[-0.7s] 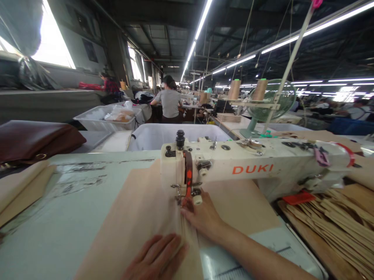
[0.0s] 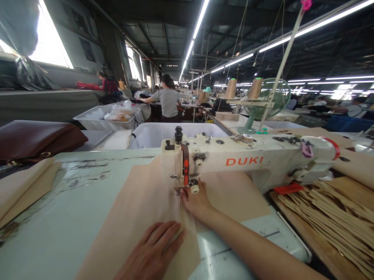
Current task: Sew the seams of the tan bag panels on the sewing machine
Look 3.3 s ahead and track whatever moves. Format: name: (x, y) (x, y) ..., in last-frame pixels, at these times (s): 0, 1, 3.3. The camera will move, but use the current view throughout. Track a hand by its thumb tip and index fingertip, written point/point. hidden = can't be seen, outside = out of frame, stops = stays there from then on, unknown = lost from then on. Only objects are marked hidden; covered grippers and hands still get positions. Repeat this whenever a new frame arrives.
tan bag panel with zipper: (175, 214) (172, 193) (205, 221)
left hand: outside/(191, 235) (179, 252)/(185, 206) (181, 220)/(187, 204)
right hand: (182, 192)/(181, 192) (190, 198)/(187, 204) (211, 204)/(206, 196)

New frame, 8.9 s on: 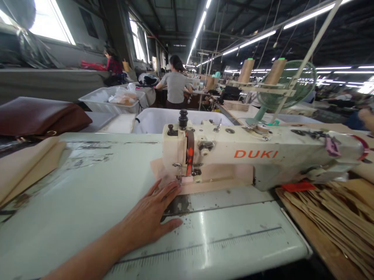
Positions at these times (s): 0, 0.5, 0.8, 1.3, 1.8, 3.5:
tan bag panel with zipper: (202, 177) (201, 178) (202, 177) (206, 175) (205, 174) (229, 253)
left hand: (179, 219)/(183, 187) (180, 220)/(183, 187) (179, 220)/(183, 189) (175, 216)/(183, 188) (177, 215)/(183, 187) outside

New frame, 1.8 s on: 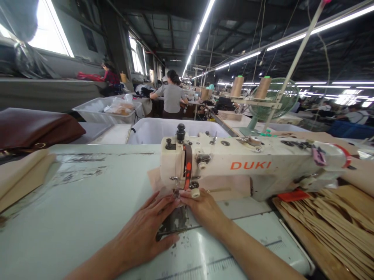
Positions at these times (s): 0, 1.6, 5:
tan bag panel with zipper: (203, 187) (231, 276) (211, 222)
left hand: (174, 234)/(181, 201) outside (174, 249)/(183, 219)
right hand: (186, 202)/(178, 200) outside unknown

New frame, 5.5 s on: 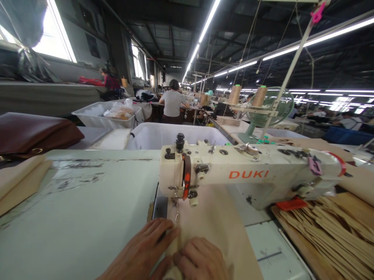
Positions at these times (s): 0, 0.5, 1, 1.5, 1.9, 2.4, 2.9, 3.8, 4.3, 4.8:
tan bag panel with zipper: (210, 229) (205, 238) (207, 245) (205, 243) (207, 248) (212, 236) (207, 220) (208, 208) (208, 208) (210, 205)
left hand: (165, 255)/(182, 233) (159, 274)/(184, 260) outside/(184, 263) outside/(186, 262) outside/(184, 263) outside/(186, 265) (173, 267)/(184, 234) (172, 253)/(180, 214) (175, 244)/(181, 212) (178, 246)/(182, 212)
right hand: (177, 260)/(180, 265) (182, 213)/(185, 222) (178, 220)/(176, 223) (183, 204)/(183, 206) (182, 204)/(182, 205) (183, 230)/(177, 228) (187, 218)/(176, 208) (186, 212)/(177, 211) (189, 212)/(183, 210) (189, 211)/(182, 207)

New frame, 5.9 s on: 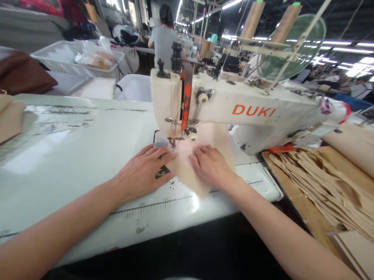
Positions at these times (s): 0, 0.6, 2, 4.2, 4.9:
tan bag panel with zipper: (202, 152) (196, 179) (197, 170) hidden (188, 198)
pink thread snips: (326, 106) (326, 106) (326, 106) (333, 112) (156, 171)
right hand: (191, 156)/(195, 154) (179, 163)/(179, 151) (179, 161)/(177, 146) (333, 106)/(331, 108) (158, 172)/(163, 172)

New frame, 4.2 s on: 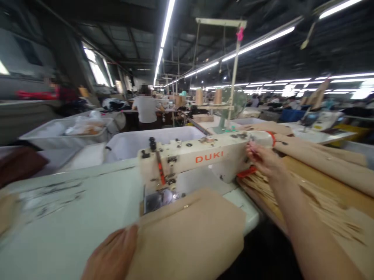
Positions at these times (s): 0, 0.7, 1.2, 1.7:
tan bag panel with zipper: hidden (180, 248) (180, 242) (181, 237)
pink thread snips: (250, 148) (147, 227) (209, 183) (263, 145)
right hand: (248, 145)/(249, 145) (149, 228)/(154, 226) (237, 166)/(234, 166) (235, 171)/(239, 166)

